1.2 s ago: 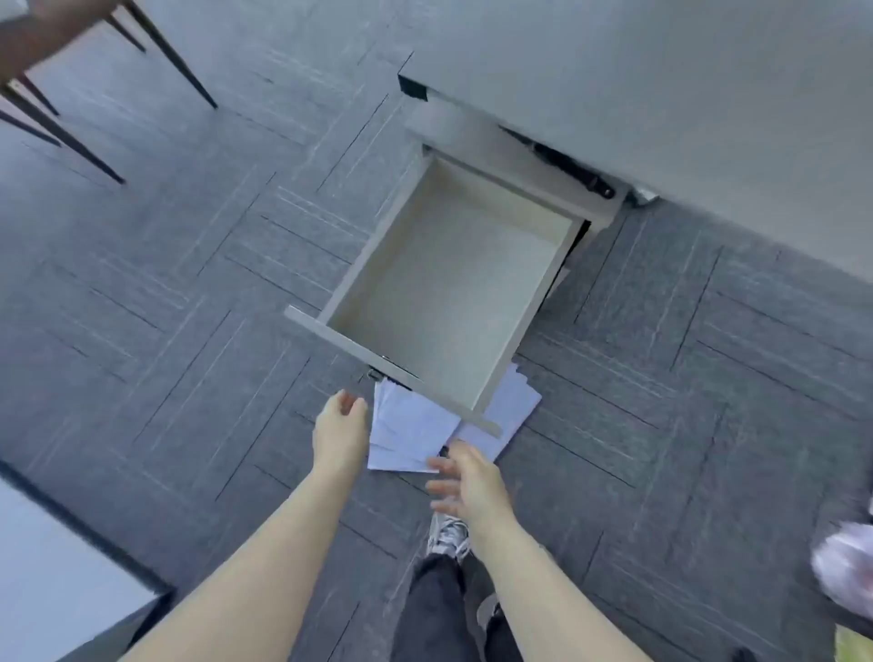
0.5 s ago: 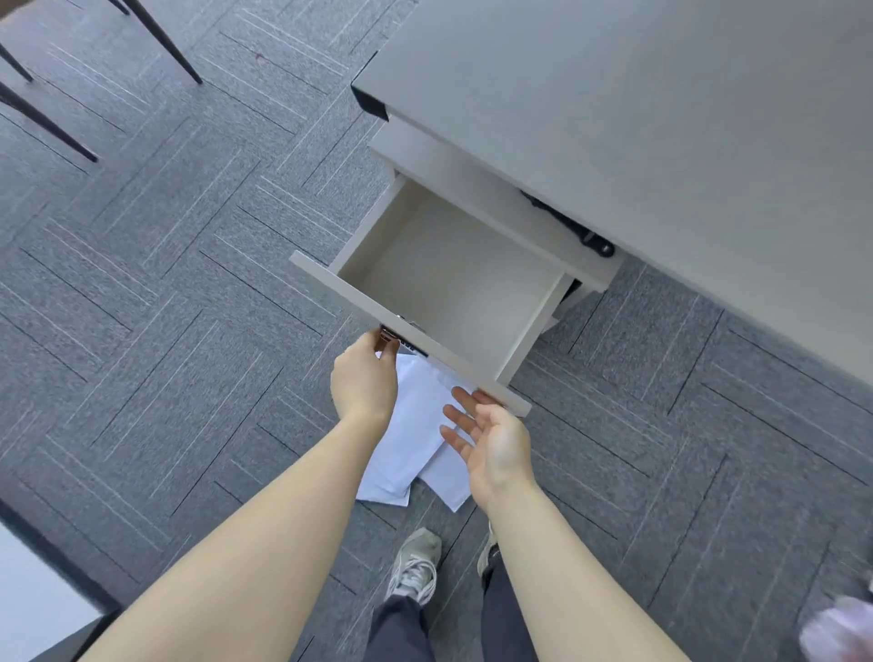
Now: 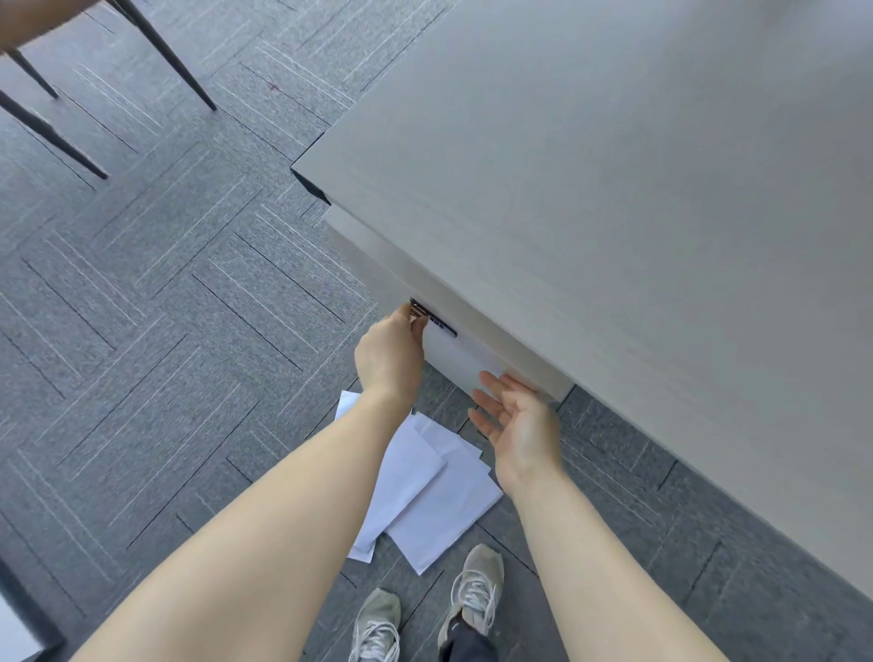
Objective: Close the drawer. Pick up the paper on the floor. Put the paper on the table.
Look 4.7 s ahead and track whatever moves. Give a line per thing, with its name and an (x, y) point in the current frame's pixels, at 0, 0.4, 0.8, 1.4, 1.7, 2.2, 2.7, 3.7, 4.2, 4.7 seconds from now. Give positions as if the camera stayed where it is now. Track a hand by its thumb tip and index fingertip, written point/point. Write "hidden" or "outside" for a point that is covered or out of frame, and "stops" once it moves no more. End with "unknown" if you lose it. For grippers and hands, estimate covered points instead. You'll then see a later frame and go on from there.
stack of white paper sheets: (416, 480) (416, 480) (416, 480) (416, 480) (406, 469) (404, 462) (392, 435) (626, 133) (698, 20) (677, 58)
left hand: (416, 312)/(412, 310) (419, 314)/(404, 320) (423, 311)/(426, 326) (316, 502)/(312, 496) (333, 473)/(308, 472) (361, 476)/(357, 462) (314, 495)/(321, 477) (521, 22)/outside outside outside
right hand: (501, 393)/(496, 373) (497, 397)/(495, 374) (492, 388)/(497, 371) (408, 535)/(416, 533) (441, 511)/(464, 535) (417, 475)/(420, 483) (374, 498)/(383, 484) (848, 121)/outside outside outside

